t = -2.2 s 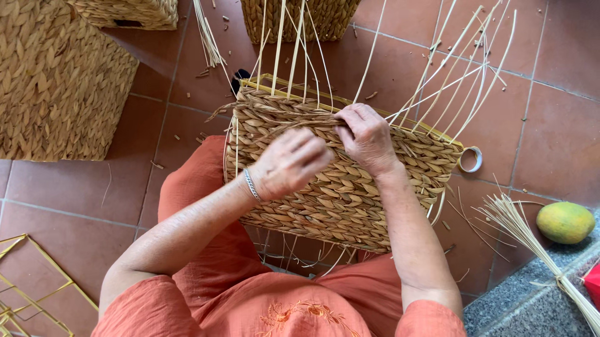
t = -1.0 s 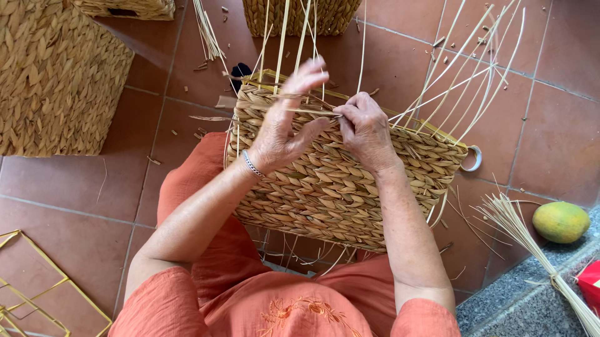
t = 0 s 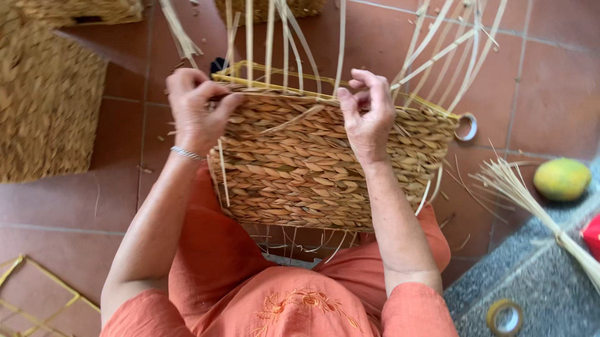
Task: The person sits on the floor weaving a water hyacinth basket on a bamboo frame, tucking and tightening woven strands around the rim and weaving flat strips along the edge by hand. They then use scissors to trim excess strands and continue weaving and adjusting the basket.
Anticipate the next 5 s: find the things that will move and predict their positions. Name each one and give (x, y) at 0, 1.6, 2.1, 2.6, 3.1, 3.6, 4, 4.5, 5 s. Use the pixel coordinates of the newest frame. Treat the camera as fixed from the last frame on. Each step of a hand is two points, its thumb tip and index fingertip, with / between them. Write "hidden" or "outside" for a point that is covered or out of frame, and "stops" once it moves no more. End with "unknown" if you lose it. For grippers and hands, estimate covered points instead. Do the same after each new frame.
partly woven basket on yellow frame: (323, 159) hidden hidden (344, 168) (333, 170) stops
small tied bundle of dried hyacinth strips: hidden outside outside outside (496, 314) (470, 287) (472, 298) (488, 297) hidden
long flat hyacinth strip: hidden hidden hidden hidden hidden (430, 283) (385, 255) (392, 250) (314, 209)
right hand: (343, 94)/(356, 80) outside outside outside/(480, 334) (487, 293)/(479, 282) (486, 272)/(480, 263) (520, 294)/(514, 291) (458, 277)/(448, 250) (434, 192)/(427, 191)

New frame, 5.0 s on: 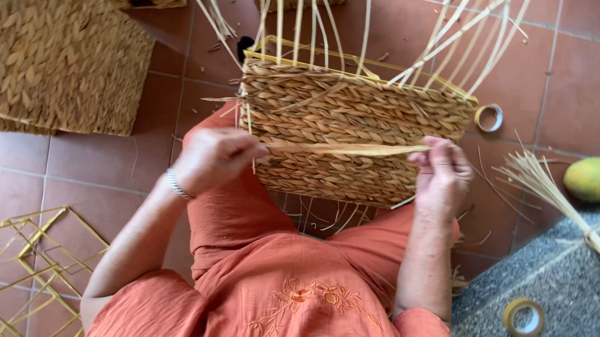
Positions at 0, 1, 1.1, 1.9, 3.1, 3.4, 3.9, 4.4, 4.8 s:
long flat hyacinth strip: (328, 149) (258, 83) (261, 84) (279, 81) (244, 100) (239, 100) (239, 109) (292, 100) (299, 102)
left hand: (260, 150)/(258, 149) (319, 70)/(317, 63) (327, 75)/(327, 66) (301, 107)/(303, 86) (307, 81)/(315, 62) (330, 58)/(325, 59) (292, 63)/(303, 67) (288, 63)/(294, 55) (278, 94)/(283, 92)
right hand: (445, 144)/(438, 143) (341, 70)/(346, 67) (343, 76)/(348, 73) (342, 64)/(342, 54) (339, 69)/(338, 66) (341, 67)/(340, 61) (329, 65)/(329, 63) (324, 65)/(328, 65) (329, 62)/(335, 64)

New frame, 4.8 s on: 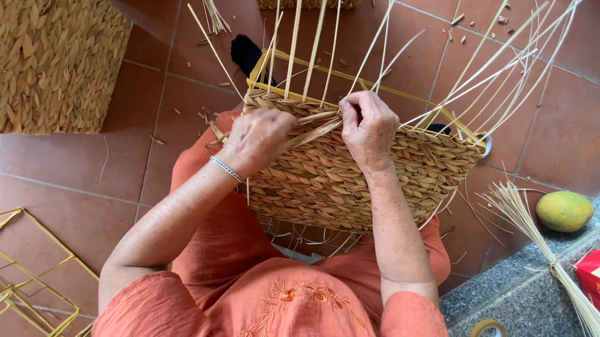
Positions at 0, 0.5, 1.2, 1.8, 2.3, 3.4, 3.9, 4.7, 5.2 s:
long flat hyacinth strip: (305, 138) (301, 133) (247, 42) (273, 43) (277, 47) (202, 139) (230, 98) (231, 102) (246, 69)
left hand: (282, 124)/(287, 123) (279, 149)/(286, 130) (306, 134)/(317, 121) (303, 73)/(310, 72) (334, 77)/(330, 73) (268, 114)/(270, 113) (274, 130)/(274, 119) (288, 106)/(289, 102) (249, 66)/(272, 77)
right hand: (343, 99)/(350, 104) (334, 102)/(330, 100) (331, 111)/(329, 101) (337, 107)/(335, 97) (334, 105)/(334, 94) (319, 99)/(331, 105) (314, 98)/(311, 93) (318, 101)/(319, 94) (312, 96)/(314, 92)

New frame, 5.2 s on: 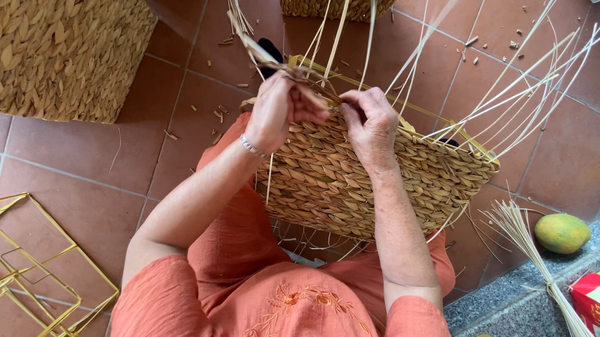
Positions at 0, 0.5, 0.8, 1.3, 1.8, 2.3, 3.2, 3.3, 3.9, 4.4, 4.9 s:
partly woven basket on yellow frame: (366, 170) (363, 171) (363, 171) (363, 171) (358, 166) (357, 171) (355, 169) (353, 170) (357, 170) (353, 170) (351, 171)
long flat hyacinth strip: (281, 73) (324, 44) (387, 49) (309, 127) (303, 122) (212, 48) (267, 72) (264, 75) (296, 106) (270, 91) (286, 98)
left hand: (286, 70)/(307, 82) (306, 113)/(318, 77) (296, 109)/(302, 97) (297, 119)/(289, 118) (289, 135)/(285, 125) (282, 95)/(286, 90) (286, 92)/(300, 104) (292, 93)/(302, 96) (280, 113)/(275, 109) (280, 137)/(268, 110) (267, 103)/(268, 101)
right hand: (341, 104)/(344, 100) (332, 114)/(337, 107) (332, 102)/(337, 104) (336, 100)/(342, 104) (329, 96)/(328, 99) (321, 106)/(322, 101) (318, 97)/(321, 92) (320, 99)/(319, 96) (324, 95)/(325, 100) (313, 92)/(308, 89) (305, 106)/(305, 98)

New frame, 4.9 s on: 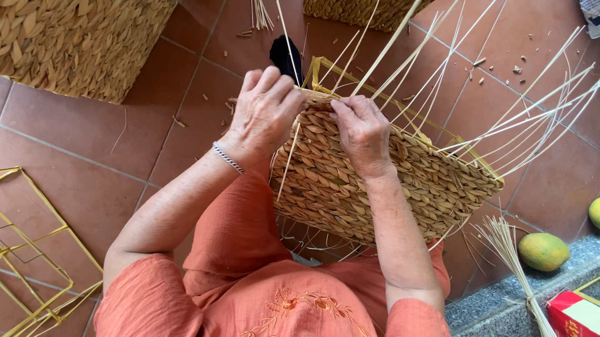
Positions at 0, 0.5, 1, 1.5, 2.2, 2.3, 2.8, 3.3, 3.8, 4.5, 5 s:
partly woven basket on yellow frame: (373, 176) (374, 176) (373, 173) (369, 174) (367, 173) (367, 174) (368, 174) (365, 171) stops
long flat hyacinth strip: (317, 98) (269, 91) (316, 66) (366, 38) (303, 109) (303, 108) (225, 109) (239, 136) (296, 134) (265, 119) (265, 118)
left hand: (300, 102)/(300, 100) (333, 82)/(332, 76) (302, 83)/(315, 98) (310, 90)/(309, 90) (281, 92)/(277, 88) (286, 115)/(280, 108) (200, 117)/(196, 115) (206, 72)/(200, 65) (303, 135)/(317, 107) (313, 90)/(313, 87) (313, 91)/(323, 92)
right hand: (333, 108)/(334, 101) (344, 98)/(345, 90) (335, 90)/(338, 89) (326, 94)/(333, 94) (326, 88)/(328, 88) (324, 91)/(320, 90) (312, 111)/(317, 89) (323, 110)/(330, 109) (325, 106)/(325, 87) (320, 106)/(322, 88) (316, 108)/(319, 89)

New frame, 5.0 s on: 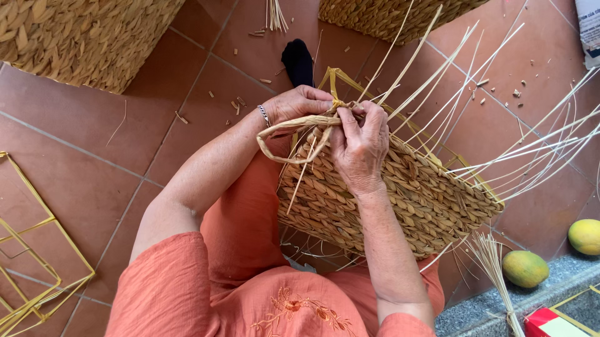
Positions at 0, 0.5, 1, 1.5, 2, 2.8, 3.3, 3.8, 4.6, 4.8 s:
long flat hyacinth strip: (281, 127) (344, 142) (298, 78) (274, 67) (326, 94) (354, 195) (354, 188) (355, 191) (355, 169) (354, 168)
left hand: (331, 104)/(340, 106) (302, 68)/(302, 74) (224, 10)/(210, 3) outside (317, 92)/(317, 84) (339, 129)/(331, 110) (321, 109)/(328, 108) (328, 99)/(325, 99) (330, 103)/(333, 106) (328, 104)/(331, 103)
right hand: (335, 124)/(341, 105) (369, 123)/(371, 125) (351, 112)/(361, 113) (359, 128)/(369, 118) (351, 131)/(353, 129) (358, 125)/(358, 123) (364, 125)/(366, 128) (364, 130)/(361, 132) (350, 100)/(356, 105) (346, 100)/(343, 101)

